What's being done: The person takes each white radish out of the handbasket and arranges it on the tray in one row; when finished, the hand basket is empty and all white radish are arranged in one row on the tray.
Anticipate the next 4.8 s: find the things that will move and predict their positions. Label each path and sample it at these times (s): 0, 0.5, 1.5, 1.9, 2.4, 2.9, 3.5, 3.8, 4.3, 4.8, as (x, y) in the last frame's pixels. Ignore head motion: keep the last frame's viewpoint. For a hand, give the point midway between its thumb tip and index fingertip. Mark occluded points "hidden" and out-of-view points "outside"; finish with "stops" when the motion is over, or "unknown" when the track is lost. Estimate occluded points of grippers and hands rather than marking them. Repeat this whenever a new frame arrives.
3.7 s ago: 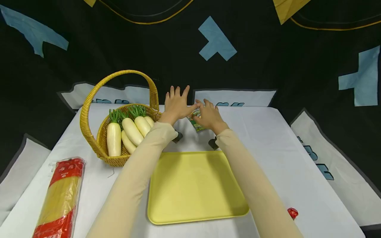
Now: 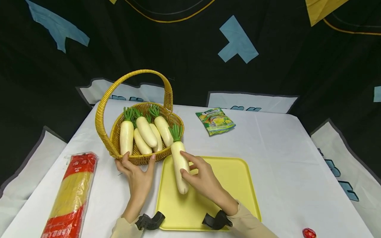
white radish with green top: (180, 165) (179, 188) (172, 194) stops
right hand: (176, 160) (175, 182) (165, 187) (167, 185) (172, 166) (156, 128) (136, 120) (136, 123) (138, 125) (139, 127)

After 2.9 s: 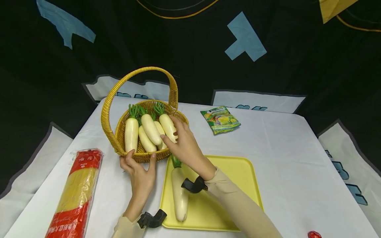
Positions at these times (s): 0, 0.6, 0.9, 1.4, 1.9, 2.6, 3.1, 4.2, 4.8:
white radish with green top: (151, 129) (151, 129) (150, 129) (150, 128) (151, 129) (165, 128) (187, 148) (193, 193) (190, 195)
right hand: (162, 126) (141, 118) (141, 120) (142, 123) (144, 124) (158, 122) (182, 141) (187, 183) (189, 178)

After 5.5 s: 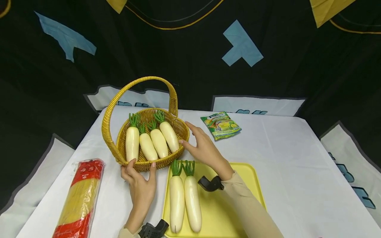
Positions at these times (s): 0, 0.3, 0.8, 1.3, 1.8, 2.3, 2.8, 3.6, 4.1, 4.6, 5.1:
white radish with green top: (169, 136) (169, 136) (168, 135) (169, 135) (168, 134) (168, 134) (169, 130) (203, 151) (210, 190) (208, 204) (208, 204)
right hand: (178, 131) (164, 121) (156, 130) (160, 134) (161, 133) (159, 132) (162, 124) (199, 143) (203, 180) (200, 193) (200, 193)

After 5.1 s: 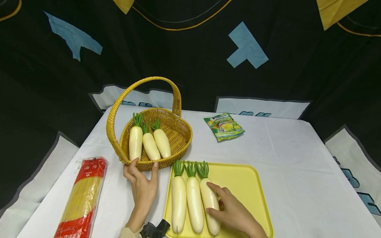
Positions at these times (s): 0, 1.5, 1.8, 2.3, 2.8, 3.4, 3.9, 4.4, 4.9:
white radish with green top: (162, 143) (162, 143) (162, 143) (162, 143) (161, 143) (162, 143) (163, 137) (172, 131) (206, 155)
right hand: (202, 194) (159, 126) (159, 131) (159, 135) (157, 137) (157, 137) (159, 129) (170, 124) (201, 146)

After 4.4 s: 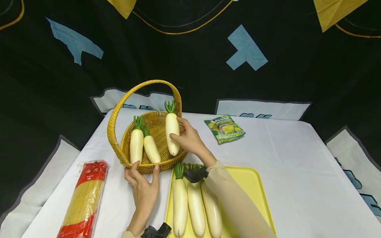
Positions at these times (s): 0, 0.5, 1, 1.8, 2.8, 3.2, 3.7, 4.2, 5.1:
white radish with green top: (173, 133) (206, 157) (222, 188) (226, 208) stops
right hand: (170, 126) (202, 148) (215, 175) (218, 187) (178, 123) (142, 121) (144, 138) (141, 145) (143, 147)

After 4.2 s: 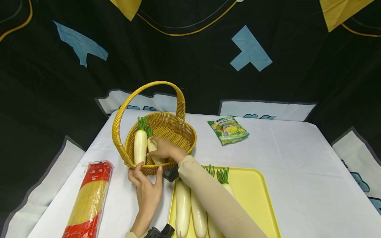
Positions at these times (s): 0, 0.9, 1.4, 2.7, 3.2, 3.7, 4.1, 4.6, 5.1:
white radish with green top: (155, 150) (156, 150) (156, 150) (178, 133) (205, 143) (233, 171) (242, 193) (244, 202) (244, 202)
right hand: (145, 146) (146, 148) (149, 146) (173, 128) (199, 140) (226, 165) (233, 184) (236, 192) (238, 189)

